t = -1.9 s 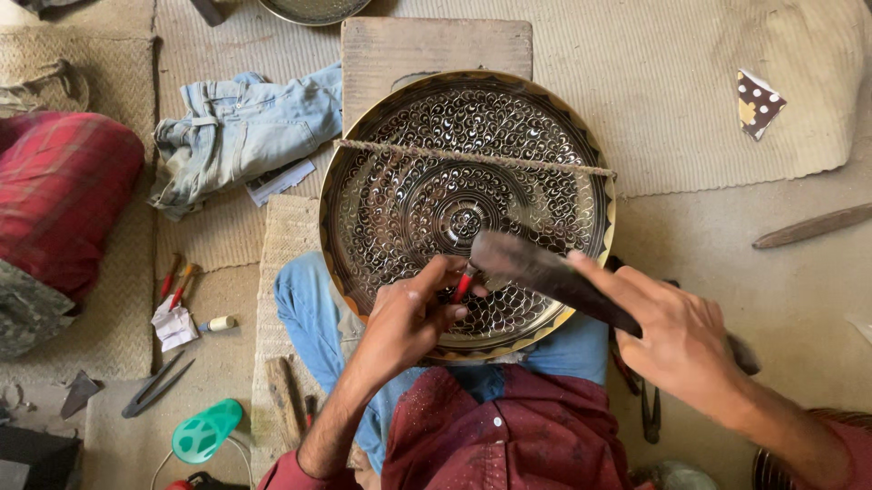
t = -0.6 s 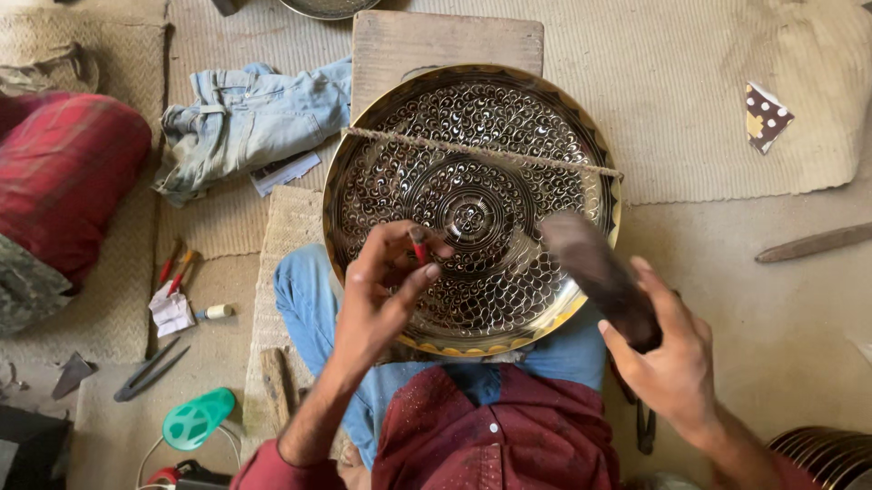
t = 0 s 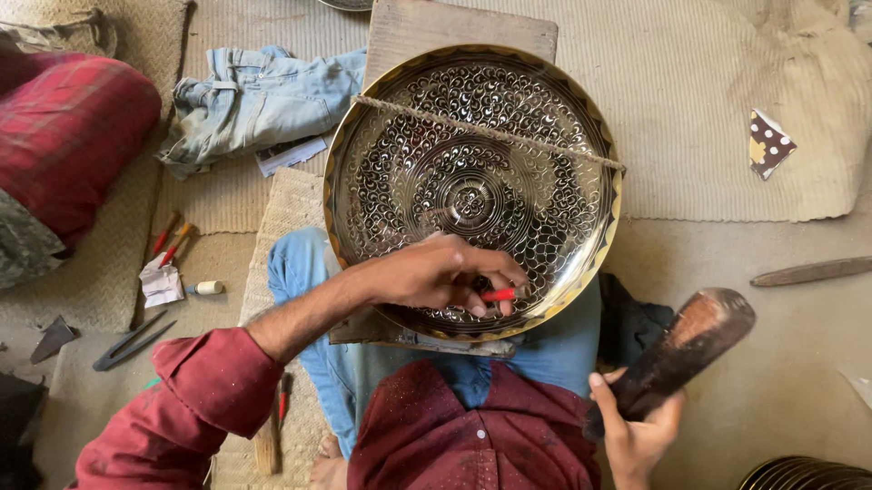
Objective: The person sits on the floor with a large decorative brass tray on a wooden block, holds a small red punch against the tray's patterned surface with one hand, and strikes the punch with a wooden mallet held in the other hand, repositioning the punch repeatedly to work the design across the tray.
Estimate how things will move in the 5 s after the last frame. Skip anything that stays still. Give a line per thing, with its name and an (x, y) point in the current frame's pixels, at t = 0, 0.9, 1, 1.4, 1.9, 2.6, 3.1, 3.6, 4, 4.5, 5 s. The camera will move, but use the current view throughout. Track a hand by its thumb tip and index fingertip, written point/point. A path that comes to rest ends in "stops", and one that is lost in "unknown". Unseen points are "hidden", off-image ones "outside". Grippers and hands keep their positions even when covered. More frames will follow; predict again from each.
dark wooden mallet stick: (668, 365) (611, 361) (623, 347) (604, 343) (606, 338) (620, 339) (622, 326) (646, 307) (621, 300) (590, 317) (620, 320)
left hand: (477, 299)/(529, 285) (475, 305)/(532, 287) (473, 302)/(533, 288) (477, 300)/(533, 282) (464, 300)/(532, 287) (464, 298)/(527, 288) (487, 315)/(529, 288) (494, 310)/(524, 270) (497, 306)/(530, 269) (477, 299)/(523, 259) (484, 303)/(523, 276)
right hand: (597, 377)/(640, 367) (595, 378)/(619, 335) (593, 376)/(621, 324) (602, 373)/(631, 310) (604, 366)/(630, 310) (594, 360)/(637, 304) (572, 345)/(619, 320) (587, 351)/(617, 317) (589, 349)/(624, 282) (595, 352)/(629, 282) (590, 355)/(621, 291)

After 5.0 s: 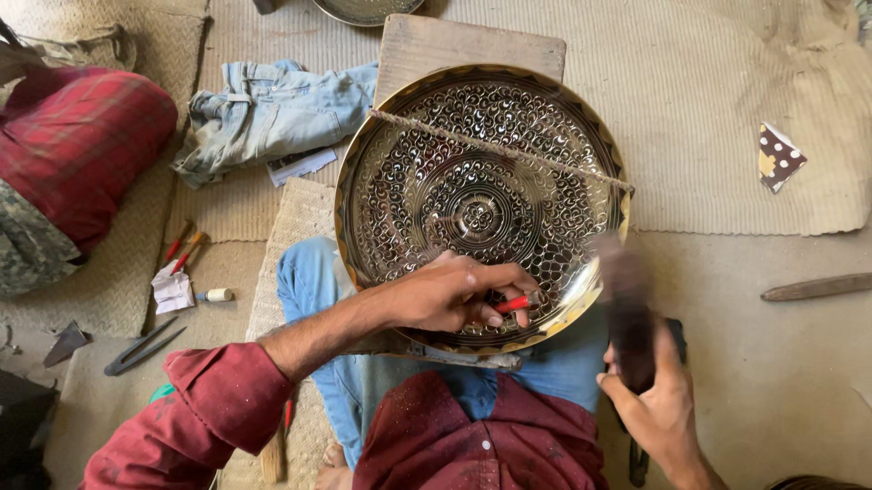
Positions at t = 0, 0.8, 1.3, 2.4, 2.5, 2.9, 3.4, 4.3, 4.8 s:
small red metal punch: (511, 305) (506, 288) (502, 282) (504, 284) (504, 283) (503, 285) (475, 272) (489, 275) (483, 271)
dark wooden mallet stick: (631, 336) (740, 302) (606, 303) (639, 292) (619, 317) (614, 315) (638, 328) (622, 279) (616, 247)
left hand: (497, 318)/(535, 292) (501, 307)/(518, 263) (502, 301)/(508, 260) (492, 302)/(510, 262) (491, 301)/(512, 261) (492, 303)/(510, 266) (483, 288)/(471, 252) (493, 290)/(495, 252) (488, 285)/(481, 249)
right hand: (600, 370)/(632, 307) (639, 340)/(723, 289) (620, 344)/(641, 255) (623, 344)/(645, 255) (628, 342)/(634, 260) (618, 349)/(620, 264) (577, 346)/(606, 326) (639, 306)/(592, 226) (634, 292)/(601, 201)

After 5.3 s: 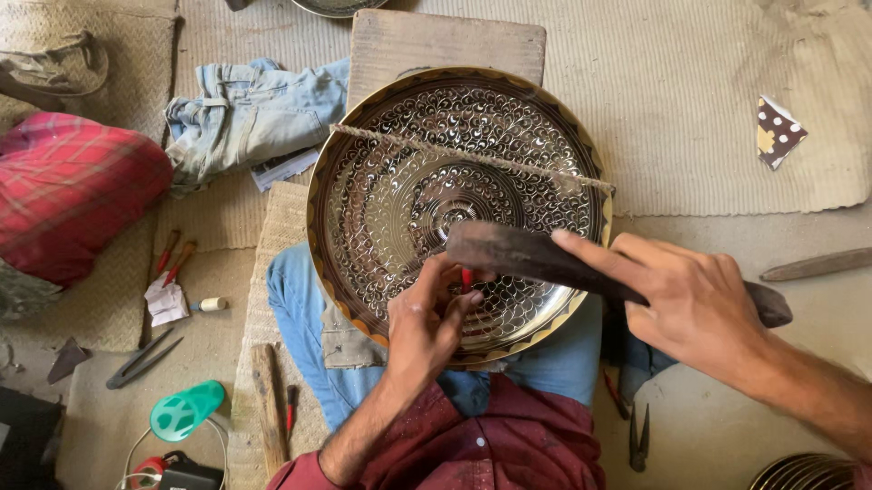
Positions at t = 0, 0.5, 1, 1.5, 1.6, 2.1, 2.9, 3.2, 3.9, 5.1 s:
small red metal punch: (467, 279) (469, 280) (469, 283) (446, 277) (453, 280) (469, 285) (469, 287) (470, 287) (470, 287) (469, 277)
dark wooden mallet stick: (613, 276) (592, 248) (608, 277) (633, 320) (621, 297) (678, 263) (603, 301) (601, 274) (606, 300) (646, 237)
left hand: (469, 290)/(468, 255) (466, 292)/(466, 254) (472, 296)/(471, 262) (452, 296)/(445, 259) (461, 297)/(454, 257) (469, 304)/(470, 265) (465, 303)/(478, 266) (465, 303)/(476, 266) (462, 303)/(477, 269) (461, 291)/(470, 260)
right hand: (627, 302)/(575, 208) (627, 296)/(585, 195) (627, 310)/(574, 216) (575, 330)/(615, 303) (575, 336)/(612, 303) (621, 323)/(679, 262) (616, 330)/(595, 240) (617, 329)/(607, 230) (619, 323)/(595, 239) (610, 298)/(641, 243)

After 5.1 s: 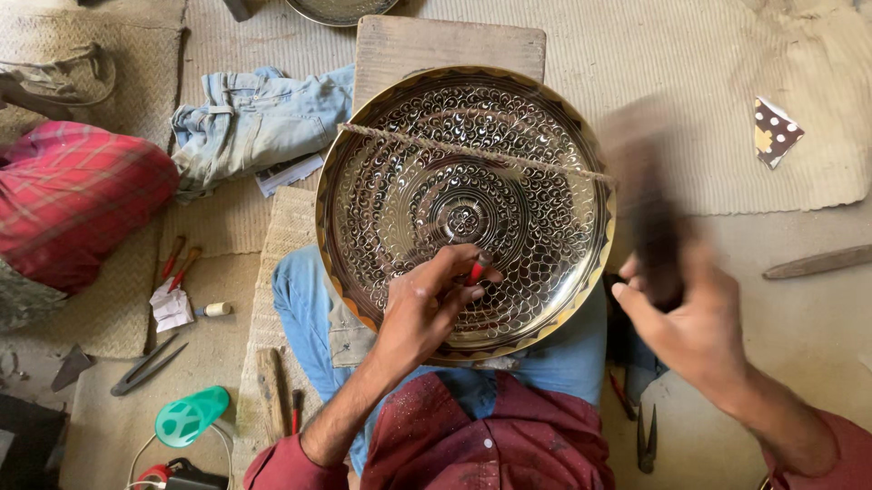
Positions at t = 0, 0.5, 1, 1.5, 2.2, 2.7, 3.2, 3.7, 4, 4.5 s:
small red metal punch: (477, 271) (469, 269) (470, 269) (473, 267) (475, 265) (510, 287) (509, 325) stops
dark wooden mallet stick: (651, 225) (597, 243) (599, 265) (605, 235) (611, 275) (677, 375) (718, 433) (598, 364) (643, 371) (607, 360)
left hand: (469, 285)/(477, 254) (469, 282)/(471, 245) (468, 282)/(474, 245) (461, 278)/(472, 242) (475, 280)/(477, 242) (512, 266)/(548, 265) (488, 326)/(551, 325) (484, 327)/(540, 320) (482, 326)/(545, 326) (485, 332)/(542, 328)
right hand: (617, 287)/(647, 229) (610, 294)/(583, 209) (615, 287)/(585, 202) (620, 290)/(600, 199) (626, 304)/(599, 224) (589, 373)/(623, 349) (617, 412)/(659, 409) (600, 394)/(640, 368) (606, 389)/(650, 361) (609, 386)/(649, 359)

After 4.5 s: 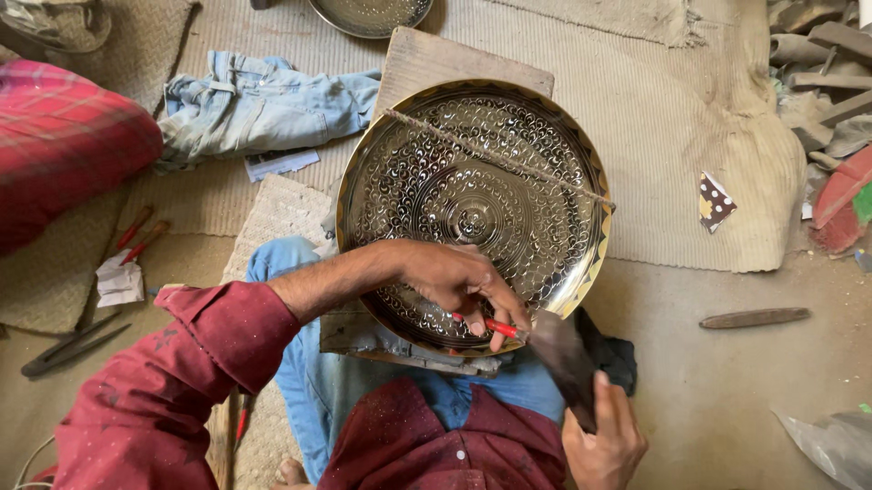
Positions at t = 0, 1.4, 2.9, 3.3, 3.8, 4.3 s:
small red metal punch: (497, 327) (503, 323) (506, 315) (505, 317) (515, 304) (513, 318)
dark wooden mallet stick: (575, 378) (673, 421) (588, 368) (583, 367) (607, 393) (587, 371)
left hand: (476, 333)/(532, 333) (487, 331)/(539, 321) (481, 315)/(535, 308) (479, 313)/(529, 309) (493, 309)/(546, 301) (500, 325)/(545, 322)
right hand: (573, 404)/(613, 379) (581, 407)/(658, 406) (582, 399)/(626, 353) (579, 396)/(621, 356) (550, 387)/(579, 379) (575, 393)/(624, 366)

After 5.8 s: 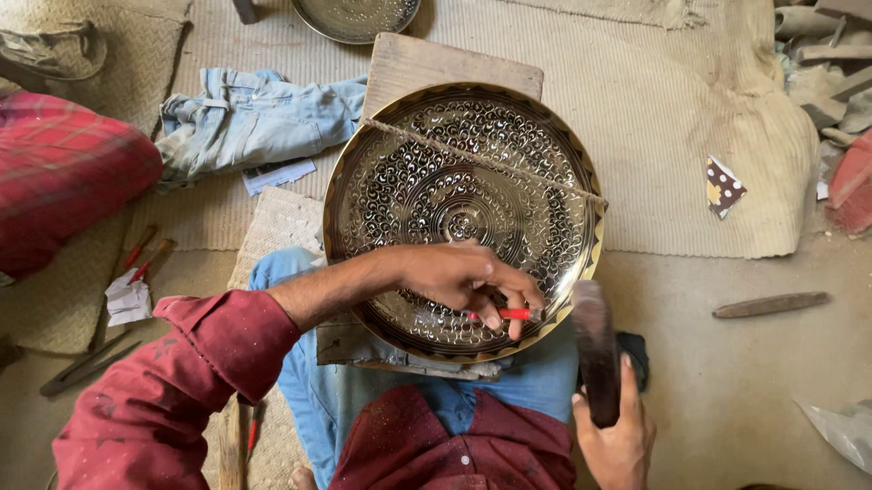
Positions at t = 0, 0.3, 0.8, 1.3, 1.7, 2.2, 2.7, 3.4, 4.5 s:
small red metal punch: (510, 314) (507, 329) (508, 330) (506, 329) (507, 328) (510, 325) (493, 330) (486, 347) (491, 338)
dark wooden mallet stick: (599, 367) (680, 428) (627, 388) (596, 383) (601, 379) (677, 410) (617, 389) (587, 397) (596, 383)
left hand: (499, 326)/(543, 311) (491, 340)/(539, 331) (490, 337)/(536, 335) (492, 340)/(540, 336) (491, 336)/(545, 333) (485, 325)/(542, 327) (479, 352)/(533, 322) (470, 362)/(522, 354) (478, 356)/(522, 340)
right hand: (580, 397)/(627, 358) (595, 409)/(661, 405) (588, 403)/(630, 375) (594, 406)/(631, 368) (599, 406)/(632, 368) (603, 396)/(666, 378) (559, 398)/(597, 380) (577, 422)/(612, 392) (589, 410)/(612, 364)

